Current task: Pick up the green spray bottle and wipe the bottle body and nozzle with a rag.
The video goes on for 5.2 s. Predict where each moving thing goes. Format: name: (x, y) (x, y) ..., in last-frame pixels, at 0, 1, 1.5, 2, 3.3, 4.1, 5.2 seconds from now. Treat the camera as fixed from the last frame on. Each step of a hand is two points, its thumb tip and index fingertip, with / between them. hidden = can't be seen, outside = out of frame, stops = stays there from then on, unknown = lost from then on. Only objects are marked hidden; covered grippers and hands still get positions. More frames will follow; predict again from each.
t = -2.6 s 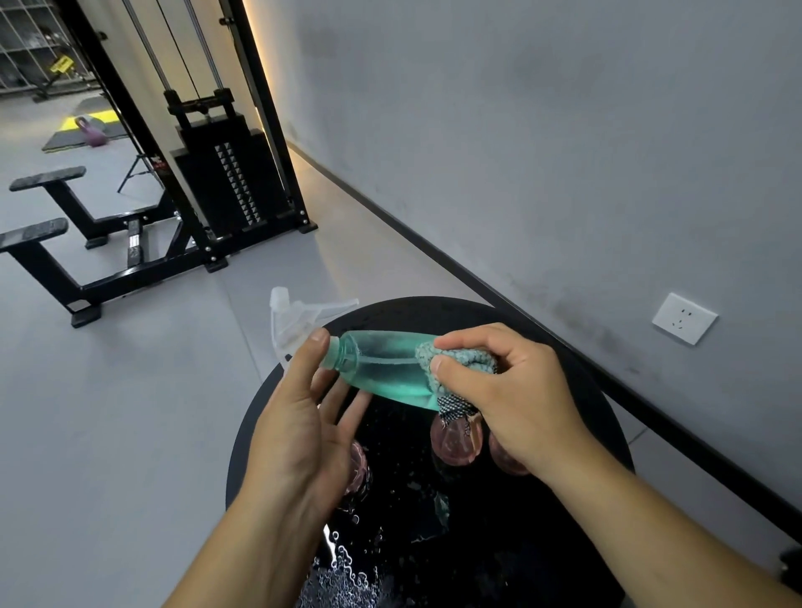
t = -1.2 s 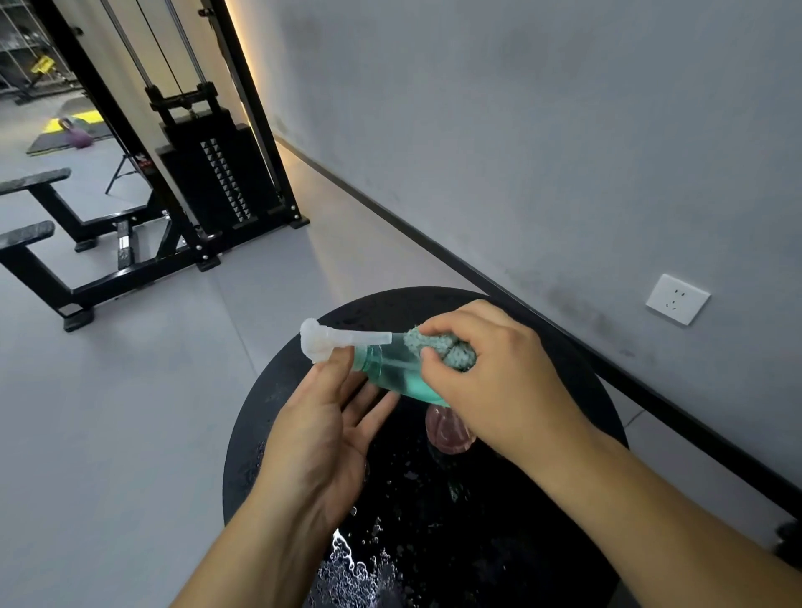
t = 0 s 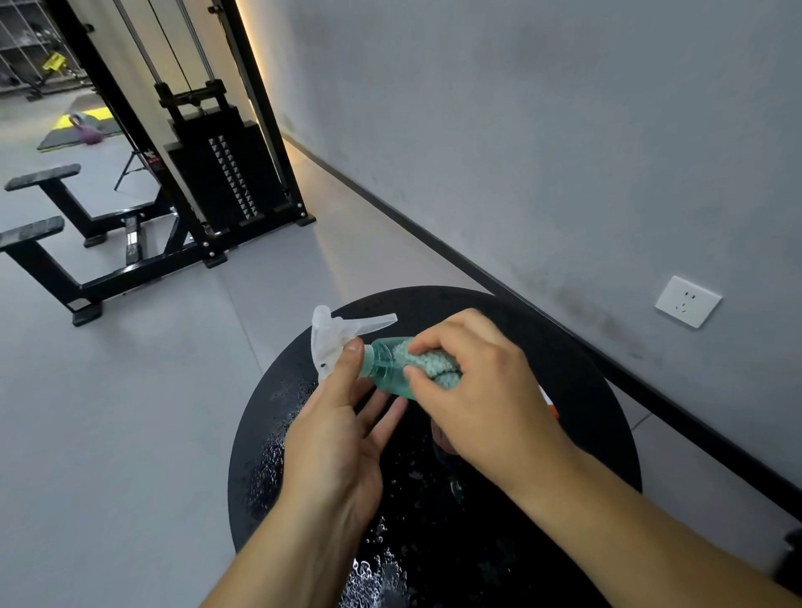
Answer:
green spray bottle: (396, 367) (390, 363) (389, 362) (380, 356) (374, 346) (393, 360) (401, 363)
green knitted rag: (429, 364) (462, 353) (448, 356) (467, 348) (429, 344) (430, 347) (435, 350)
left hand: (367, 341)/(379, 348) (343, 340)/(348, 348) (344, 336)/(348, 347) (330, 339)/(345, 339) (328, 333)/(340, 329) (349, 337)/(364, 340) (358, 336)/(379, 343)
right hand: (412, 366)/(410, 354) (443, 352)/(441, 341) (432, 360)/(430, 349) (451, 349)/(448, 336) (432, 364)/(420, 338) (434, 359)/(414, 341) (439, 353)/(416, 339)

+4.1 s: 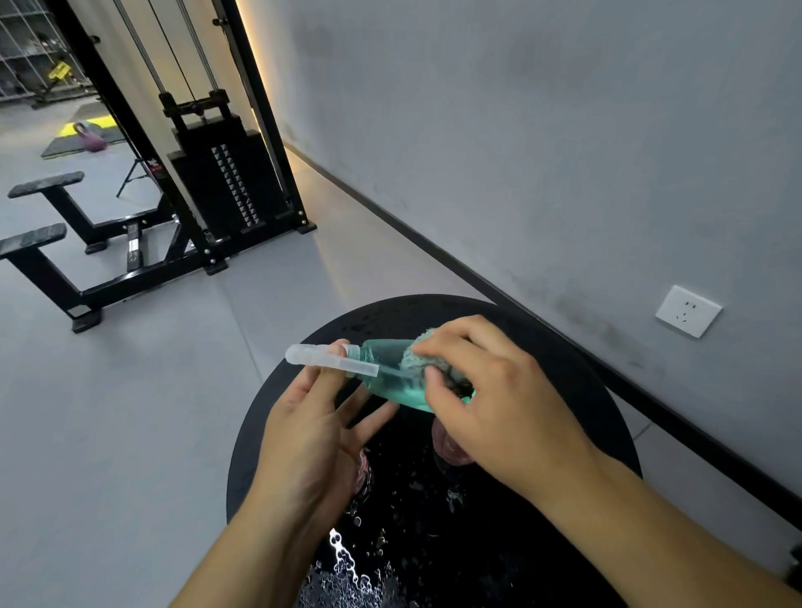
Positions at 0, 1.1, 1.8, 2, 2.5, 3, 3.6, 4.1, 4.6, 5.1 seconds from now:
green spray bottle: (395, 371) (404, 375) (392, 369) (398, 374) (398, 371) (404, 374) (381, 363) (389, 366) (395, 360) (404, 356)
green knitted rag: (432, 359) (438, 362) (462, 367) (437, 366) (449, 368) (449, 366) (463, 360) (459, 357) (467, 352) (480, 351)
left hand: (351, 348)/(366, 351) (361, 348)/(381, 354) (338, 345)/(359, 349) (351, 348)/(371, 357) (347, 346)/(367, 355) (356, 345)/(372, 354) (323, 340)/(342, 343) (336, 342)/(353, 349) (366, 341)/(364, 337) (342, 336)/(358, 323)
right hand: (437, 371)/(416, 353) (441, 365)/(418, 351) (457, 366)/(440, 353) (438, 373)/(418, 357) (446, 369)/(427, 356) (445, 369)/(423, 355) (460, 360)/(441, 343) (453, 356)/(436, 337) (457, 350)/(440, 332) (465, 342)/(455, 325)

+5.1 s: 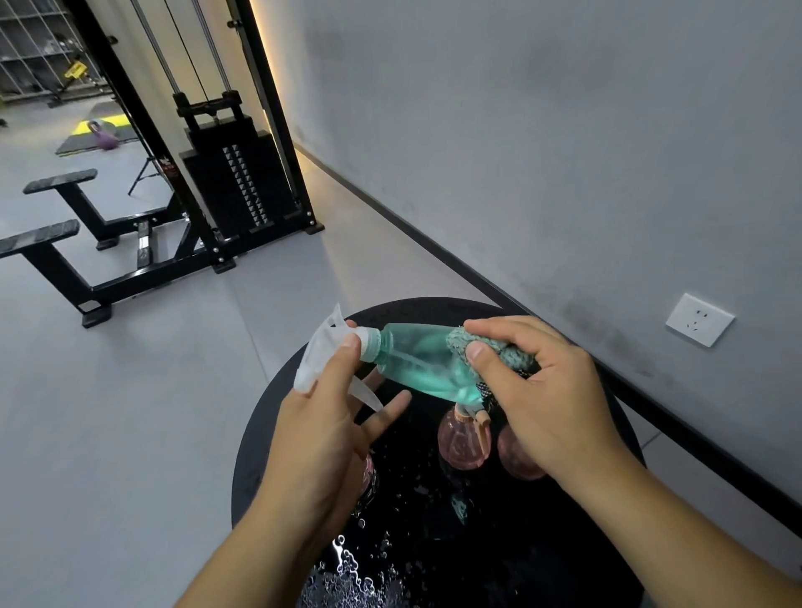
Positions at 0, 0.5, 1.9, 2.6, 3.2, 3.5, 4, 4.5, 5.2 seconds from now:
green spray bottle: (415, 359) (411, 367) (414, 364) (400, 359) (403, 359) (405, 353) (414, 363) (413, 369) (398, 364)
green knitted rag: (491, 356) (481, 361) (478, 356) (484, 360) (473, 361) (494, 364) (459, 360) (452, 369) (475, 370)
left hand: (354, 338)/(370, 325) (354, 347)/(364, 339) (353, 347)/(361, 331) (340, 338)/(350, 326) (340, 337)/(351, 325) (340, 333)/(350, 319) (361, 337)/(373, 321) (368, 341)/(383, 329) (331, 331)/(356, 326)
right hand: (477, 347)/(467, 329) (465, 360)/(461, 343) (463, 353)/(455, 341) (464, 355)/(463, 345) (455, 354)/(452, 347) (480, 342)/(476, 335) (442, 354)/(435, 341) (432, 364)/(427, 350) (456, 351)/(456, 345)

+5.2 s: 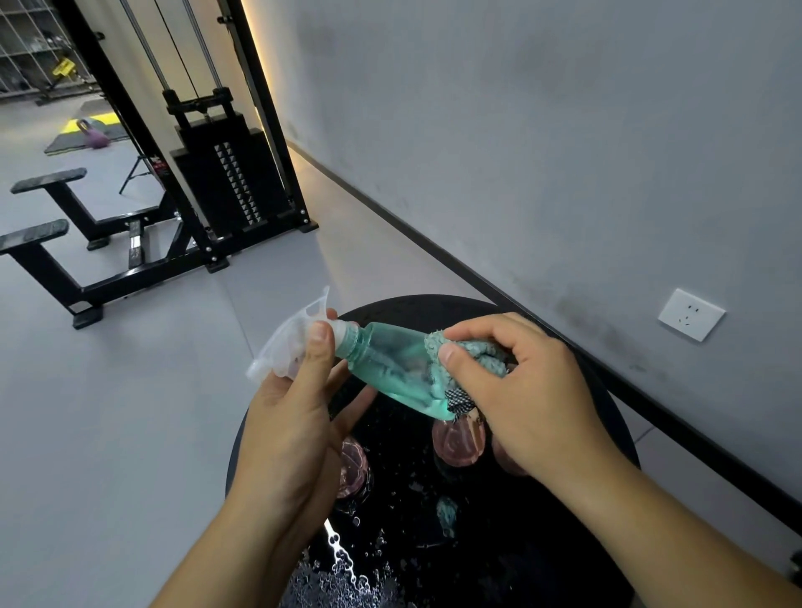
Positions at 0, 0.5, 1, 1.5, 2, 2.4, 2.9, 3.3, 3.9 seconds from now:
green spray bottle: (388, 361) (372, 366) (368, 371) (376, 372) (381, 373) (390, 376) stops
green knitted rag: (466, 366) (453, 379) (447, 385) (455, 383) (434, 374) (436, 366) (450, 367) (422, 387) (452, 367)
left hand: (321, 328)/(347, 323) (322, 324)/(326, 332) (310, 332)/(309, 347) (325, 336)/(327, 345) (340, 349)/(352, 353) (353, 348)/(348, 349) (353, 345)/(341, 349) (352, 343)/(362, 352) (339, 342)/(340, 351)
right hand: (447, 347)/(447, 341) (428, 372)/(428, 363) (421, 379)/(420, 369) (433, 376)/(432, 365) (421, 373)/(415, 350) (431, 363)/(414, 342) (441, 360)/(426, 346) (412, 387)/(397, 373) (439, 359)/(427, 350)

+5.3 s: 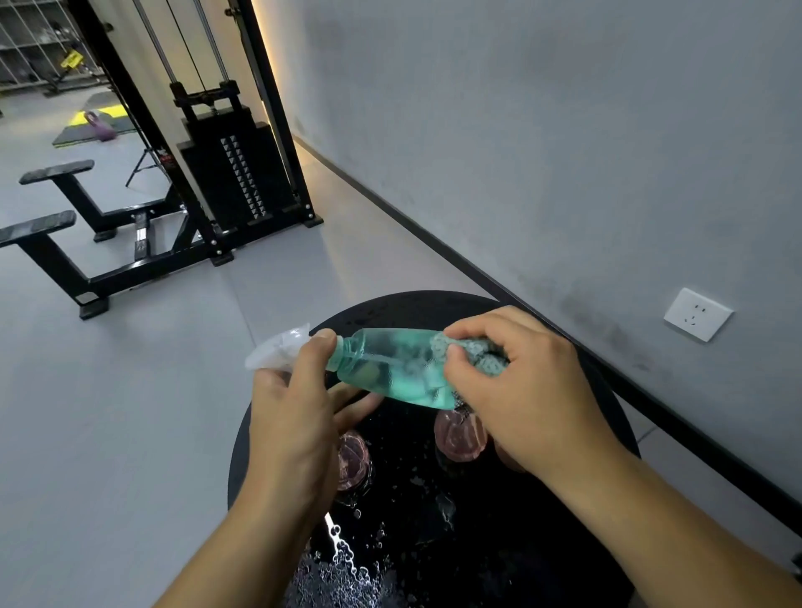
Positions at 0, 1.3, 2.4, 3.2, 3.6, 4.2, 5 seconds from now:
green spray bottle: (381, 364) (386, 370) (392, 361) (401, 353) (387, 355) (384, 356) (410, 373)
green knitted rag: (471, 357) (459, 373) (454, 373) (453, 366) (478, 361) (479, 366) (471, 373)
left hand: (330, 330)/(325, 337) (331, 333)/(324, 322) (343, 326)/(363, 324) (347, 329)/(366, 324) (323, 324)/(340, 312) (393, 351)/(363, 315) (414, 375)/(413, 340)
right hand: (456, 351)/(446, 343) (443, 368)/(432, 356) (439, 364)/(430, 348) (440, 359)/(432, 342) (472, 336)/(471, 325) (469, 336)/(470, 324) (454, 346)/(452, 339)

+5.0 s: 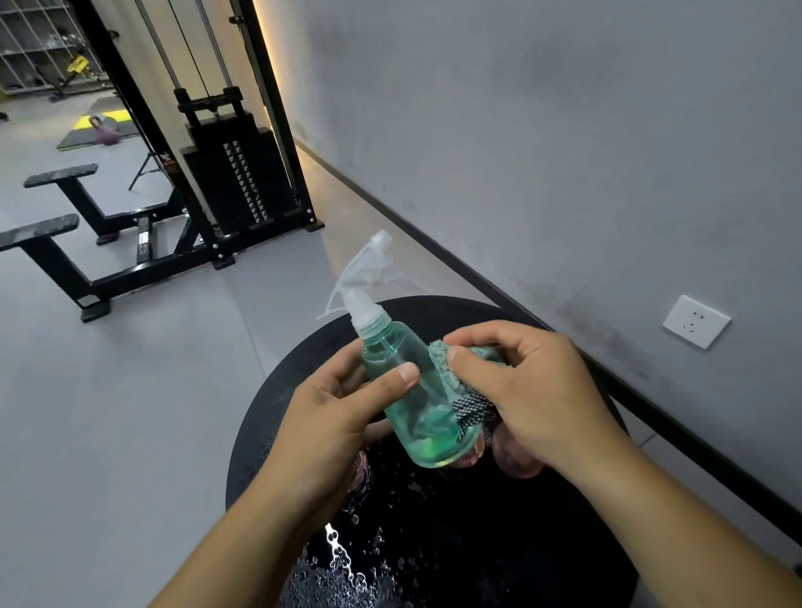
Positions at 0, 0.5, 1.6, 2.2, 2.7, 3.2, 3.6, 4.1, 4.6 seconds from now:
green spray bottle: (407, 380) (374, 385) (388, 422) (390, 419) (422, 444) (409, 440) (415, 444) (410, 431) (412, 433)
green knitted rag: (467, 380) (480, 376) (488, 366) (482, 363) (476, 359) (454, 370) (468, 358) (484, 351) (453, 335)
left hand: (410, 382)/(410, 347) (377, 354)/(377, 333) (417, 416)/(399, 389) (404, 403)/(403, 369) (431, 476)/(429, 425) (424, 474)/(422, 417) (420, 485)/(427, 419) (429, 470)/(434, 392) (426, 468)/(435, 401)
right hand: (451, 354)/(448, 346) (466, 352)/(466, 344) (478, 342)/(476, 335) (471, 344)/(467, 337) (462, 347)/(454, 339) (445, 377)/(430, 362) (463, 364)/(445, 350) (478, 356)/(461, 341) (464, 357)/(445, 333)

